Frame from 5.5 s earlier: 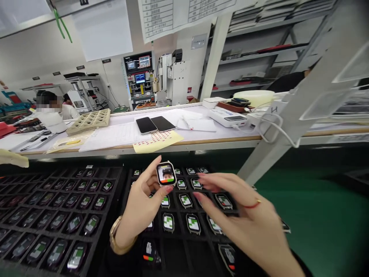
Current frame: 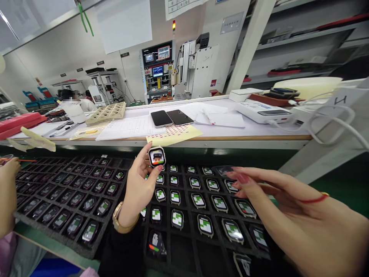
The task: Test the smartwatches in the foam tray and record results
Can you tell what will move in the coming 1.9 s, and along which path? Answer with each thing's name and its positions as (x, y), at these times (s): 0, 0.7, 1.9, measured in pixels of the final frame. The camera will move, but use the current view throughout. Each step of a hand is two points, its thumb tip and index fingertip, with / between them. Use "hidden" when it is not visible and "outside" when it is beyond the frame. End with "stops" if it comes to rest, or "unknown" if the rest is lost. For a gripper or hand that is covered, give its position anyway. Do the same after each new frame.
silver smartwatch: (157, 157) (159, 158) (183, 171)
clear protective film: (224, 172) (220, 172) (240, 169)
left hand: (164, 164)/(152, 143) (166, 166)/(154, 143) (190, 183)/(179, 157)
right hand: (237, 175)/(233, 174) (236, 176)/(231, 174) (259, 174)/(253, 171)

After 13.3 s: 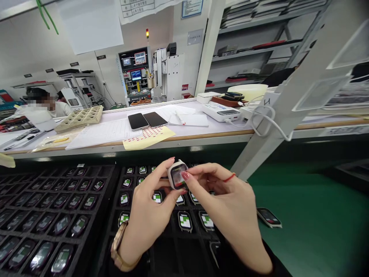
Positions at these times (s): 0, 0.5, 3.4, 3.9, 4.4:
silver smartwatch: (269, 217) (269, 217) (269, 217) (253, 212) (228, 182)
clear protective film: (268, 216) (268, 216) (268, 216) (253, 211) (228, 182)
right hand: (185, 172)/(188, 174) (194, 169)/(168, 167) (350, 135)/(340, 135) (248, 204)/(255, 210) (227, 173)/(222, 180)

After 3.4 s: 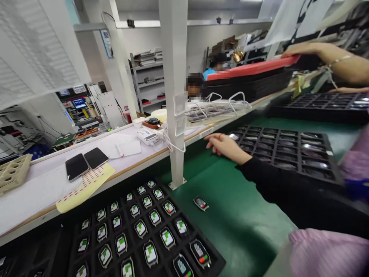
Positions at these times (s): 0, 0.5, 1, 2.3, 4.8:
silver smartwatch: (201, 204) (195, 211) (163, 207) outside (109, 195)
clear protective film: (201, 203) (195, 210) (163, 207) outside (156, 188)
right hand: (208, 141)/(206, 141) (191, 205)/(196, 208) (160, 199)/(163, 202) (103, 274)/outside (160, 203)/(151, 200)

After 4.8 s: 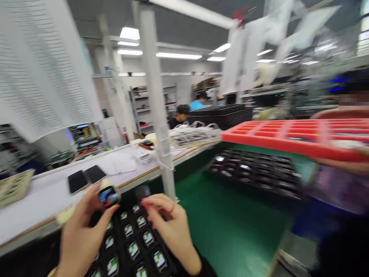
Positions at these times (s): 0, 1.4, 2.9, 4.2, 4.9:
silver smartwatch: (108, 196) (139, 197) (114, 192) (104, 197) (99, 198)
clear protective film: (142, 192) hidden (139, 195) (137, 199) (135, 203)
left hand: (113, 206)/(100, 185) (138, 208)/(133, 185) (119, 200)/(107, 182) (109, 204)/(97, 186) (104, 206)/(94, 187)
right hand: (145, 206)/(138, 204) (139, 209)/(142, 189) (146, 202)/(141, 195) (142, 205)/(138, 199) (141, 206)/(136, 200)

